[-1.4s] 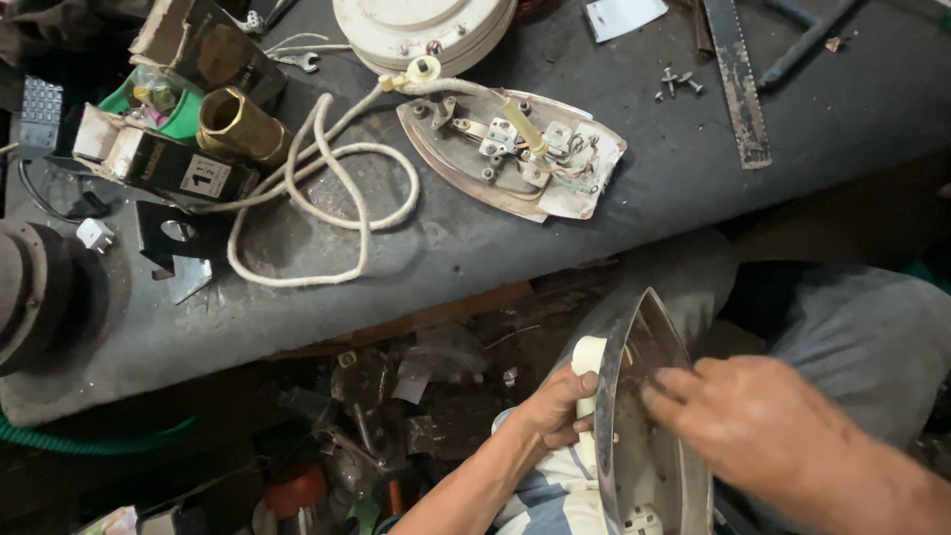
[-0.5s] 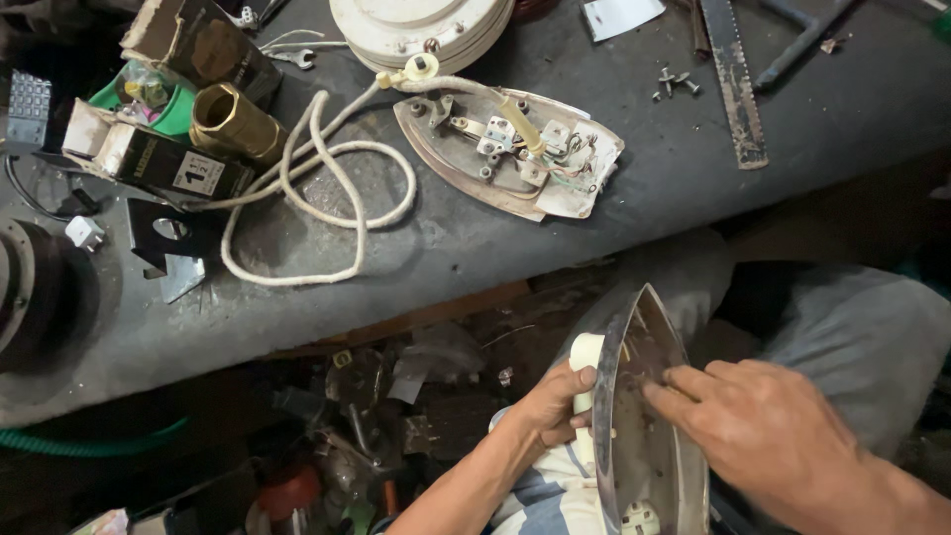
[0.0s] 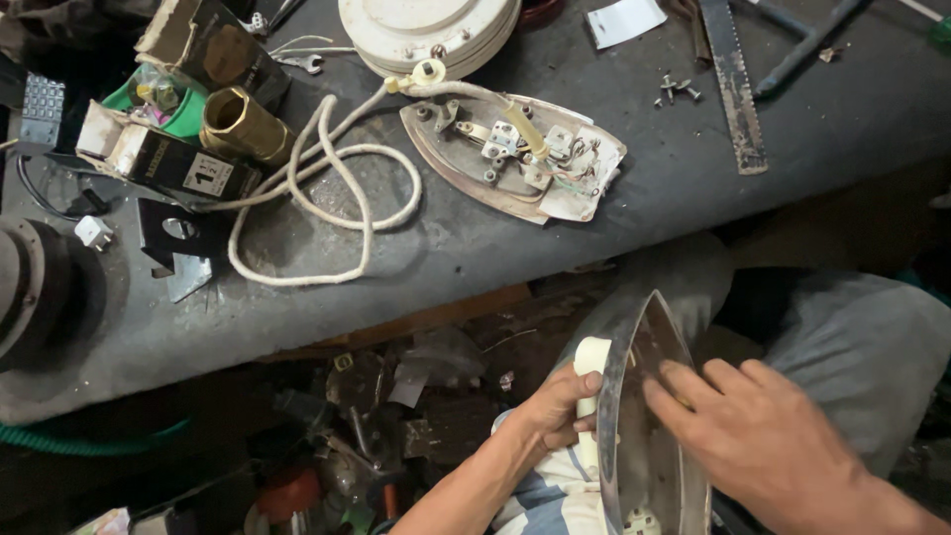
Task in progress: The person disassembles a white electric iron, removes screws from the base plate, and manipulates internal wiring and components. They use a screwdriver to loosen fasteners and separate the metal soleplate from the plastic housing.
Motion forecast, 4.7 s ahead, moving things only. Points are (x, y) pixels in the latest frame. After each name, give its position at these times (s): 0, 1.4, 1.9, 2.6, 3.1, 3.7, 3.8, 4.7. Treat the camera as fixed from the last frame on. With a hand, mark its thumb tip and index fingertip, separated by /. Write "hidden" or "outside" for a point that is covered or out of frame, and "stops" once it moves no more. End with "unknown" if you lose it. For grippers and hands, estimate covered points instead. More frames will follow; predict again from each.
metal iron cover shell: (652, 425) (655, 423) (654, 423) (655, 420) (654, 421) (653, 416) (651, 415) (634, 414)
white plastic iron handle: (588, 385) (589, 385) (588, 384) (589, 382) (588, 384) (587, 382) (583, 381) (564, 359)
yellow tester screwdriver with red cap: hidden hidden (668, 409) (676, 399) (681, 392) (679, 420) (711, 372) (745, 399)
left hand: (592, 378)/(623, 368) (595, 375)/(625, 366) (593, 373)/(626, 366) (596, 371)/(625, 368) (594, 375)/(628, 364) (590, 373)/(626, 364) (585, 374)/(624, 362) (563, 364)/(612, 351)
right hand: (696, 436)/(661, 387) (678, 431)/(669, 397) (695, 424)/(696, 398) (693, 425)/(682, 398) (676, 409)/(678, 368) (657, 402)/(651, 377) (677, 360)/(682, 342) (716, 420)/(710, 379)

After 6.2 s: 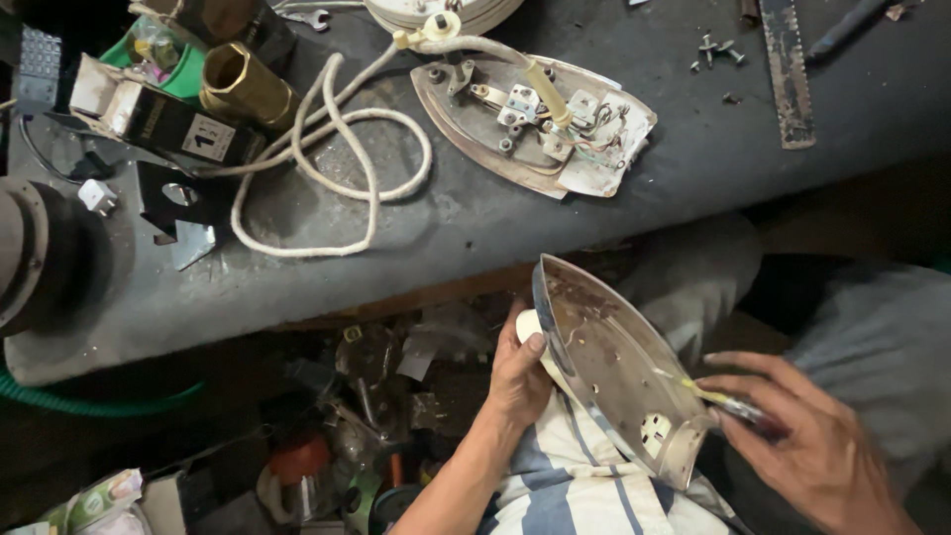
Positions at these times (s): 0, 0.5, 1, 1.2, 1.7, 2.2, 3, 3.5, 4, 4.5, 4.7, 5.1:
yellow tester screwdriver with red cap: (725, 403) (702, 399) (703, 398) (703, 396) (703, 397) (688, 381) (680, 381) (669, 388) (678, 381) (674, 388) (682, 382) (682, 381)
left hand: (541, 339)/(537, 291) (538, 338)/(549, 288) (538, 339)/(550, 289) (538, 341)/(550, 291) (540, 338)/(552, 288) (545, 337)/(554, 287) (536, 339)/(554, 300) (530, 338)/(548, 306) stops
right hand: (720, 419)/(708, 381) (716, 420)/(704, 390) (718, 421)/(707, 394) (716, 420)/(710, 396) (713, 418)/(707, 391) (683, 397)/(688, 367) (725, 365)/(705, 337) (740, 401)/(716, 394) (739, 370)/(732, 343) (731, 370)/(731, 327) (735, 362)/(738, 333) (751, 350)/(724, 324)

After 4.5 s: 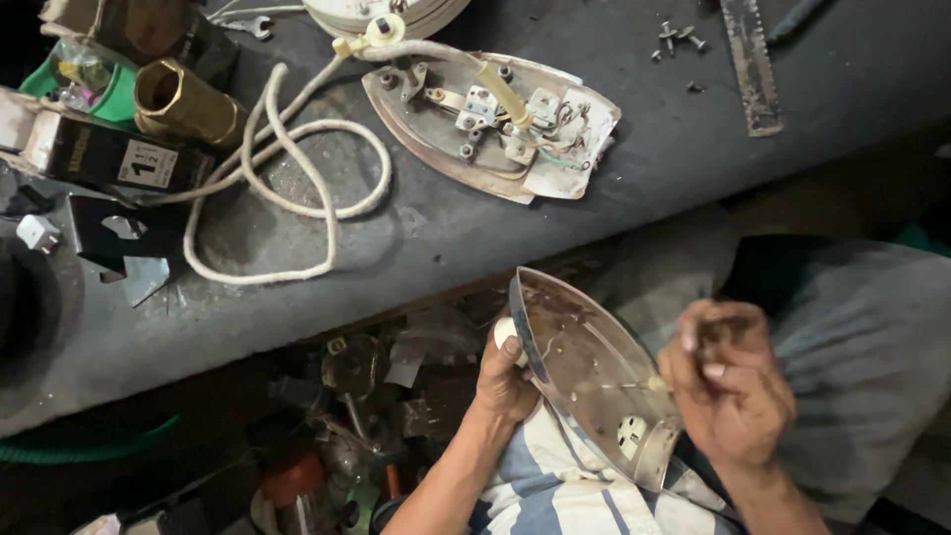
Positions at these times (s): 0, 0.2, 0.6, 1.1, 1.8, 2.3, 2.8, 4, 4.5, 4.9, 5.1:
yellow tester screwdriver with red cap: (661, 385) (668, 380) (669, 379) (663, 382) (654, 376) (643, 380) (652, 383) (642, 394) (793, 144) (805, 95) (804, 226)
right hand: (718, 363)/(715, 320) (721, 356)/(722, 327) (736, 343)/(707, 318) (720, 357)/(711, 318) (670, 398)/(658, 368) (681, 392)/(652, 372) (673, 399)/(658, 362) (635, 406)/(628, 377) (734, 148)/(752, 138) (761, 101)/(789, 66) (802, 239)/(799, 201)

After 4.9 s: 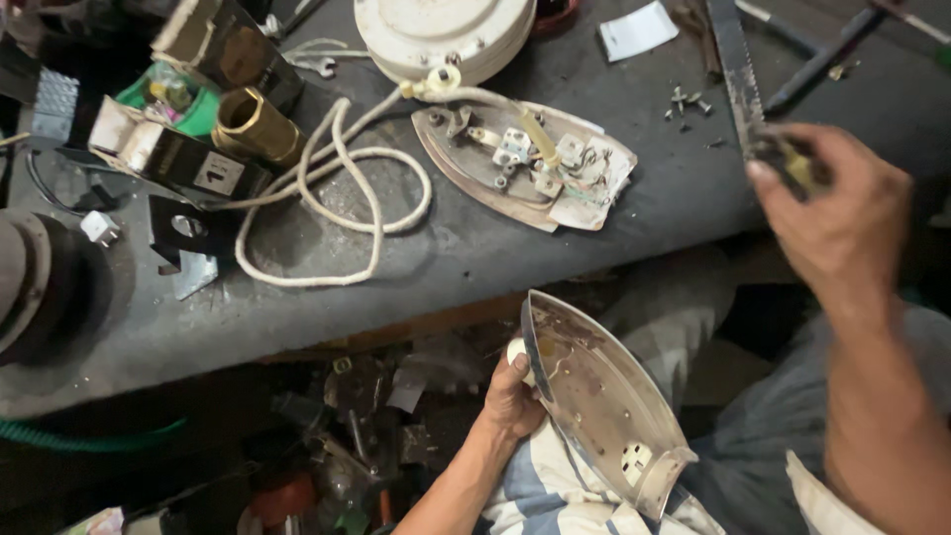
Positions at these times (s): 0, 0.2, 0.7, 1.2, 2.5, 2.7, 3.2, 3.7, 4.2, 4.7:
yellow tester screwdriver with red cap: (795, 166) (796, 277) (666, 467) (663, 469) (635, 466) (619, 463) (634, 467) (627, 468) (615, 463) (618, 468)
left hand: (523, 359)/(548, 340) (526, 365)/(552, 342) (529, 371)/(554, 348) (531, 369)/(551, 349) (535, 367)/(552, 331) (537, 373)/(553, 332) (539, 373)/(557, 335) (538, 373)/(555, 332) (533, 373)/(551, 332) (527, 370)/(548, 332)
right hand: (757, 169)/(781, 142) (795, 290)/(791, 256) (693, 499)/(680, 459) (687, 499)/(673, 463) (670, 508)/(644, 460) (661, 522)/(636, 474) (682, 504)/(660, 482) (711, 512)/(687, 497) (700, 515)/(677, 498) (698, 514)/(680, 499)

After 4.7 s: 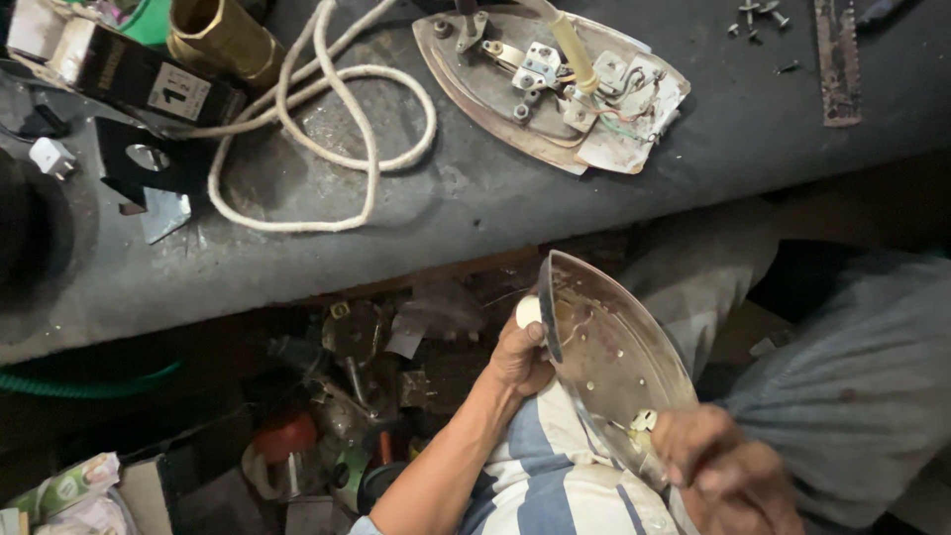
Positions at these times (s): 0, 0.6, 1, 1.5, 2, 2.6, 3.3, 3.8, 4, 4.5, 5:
left hand: (540, 330)/(562, 287) (527, 319)/(563, 302) (526, 306)/(563, 305) stops
right hand: (727, 491)/(710, 476) (701, 487)/(671, 471) (639, 465)/(670, 447) (627, 482)/(642, 451) (640, 472)/(652, 443) (649, 487)/(666, 475) (641, 467)/(662, 446) (645, 471)/(664, 456) (655, 471)/(667, 446) (618, 443)/(623, 409) (636, 458)/(615, 420)

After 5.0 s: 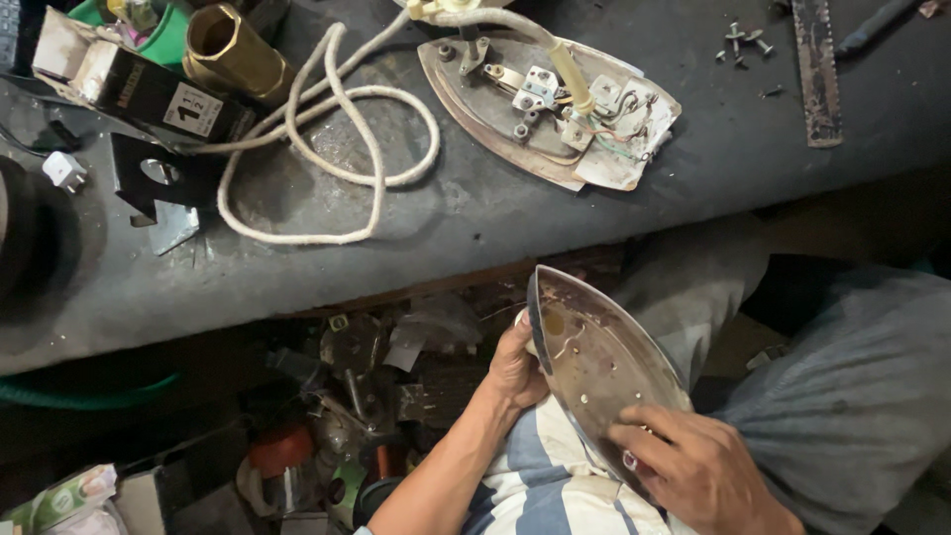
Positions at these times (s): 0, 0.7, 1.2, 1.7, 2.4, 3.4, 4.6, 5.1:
metal iron cover shell: (608, 373) (607, 372) (606, 373) (611, 384) (614, 387) (621, 367) (674, 381) (732, 360)
white plastic iron handle: (526, 333) (526, 334) (526, 335) (524, 332) (524, 333) (542, 333) (595, 380) (606, 389)
yellow tester screwdriver with red cap: (630, 456) (637, 442) (642, 460) (813, 141) (702, 385) (706, 376) (741, 413) (769, 399)
left hand: (530, 314)/(566, 304) (528, 316)/(565, 307) (530, 315)/(561, 312) (528, 322)/(576, 288) (528, 327)/(579, 285) (538, 309)/(566, 312) (529, 290)/(583, 289) (533, 291)/(585, 291)
right hand: (635, 468)/(614, 430) (625, 455)/(619, 417) (633, 457)/(623, 432) (770, 141)/(788, 126) (662, 393)/(667, 363) (678, 373)/(682, 365) (718, 393)/(724, 382) (738, 382)/(738, 374)

